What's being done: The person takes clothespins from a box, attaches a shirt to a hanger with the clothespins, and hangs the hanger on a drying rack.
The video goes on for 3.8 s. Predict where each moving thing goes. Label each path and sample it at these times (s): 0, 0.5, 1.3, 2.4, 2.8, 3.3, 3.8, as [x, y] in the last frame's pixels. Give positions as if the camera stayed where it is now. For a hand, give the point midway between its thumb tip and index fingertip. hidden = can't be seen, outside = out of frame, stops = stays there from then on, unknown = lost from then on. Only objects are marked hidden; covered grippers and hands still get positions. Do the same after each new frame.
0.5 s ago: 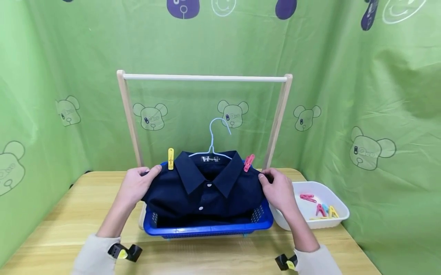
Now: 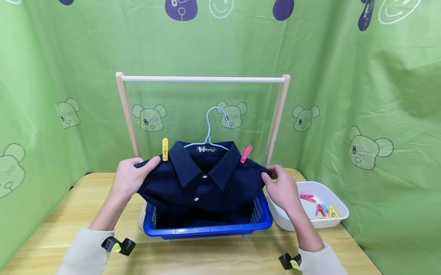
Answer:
navy shirt clipped to a light blue hanger: [203, 185] [199, 176] [197, 160] [202, 164] [205, 168] [205, 169] hidden
left hand: [161, 166] [156, 154] [158, 128] [169, 131] [174, 138] [174, 141] unknown

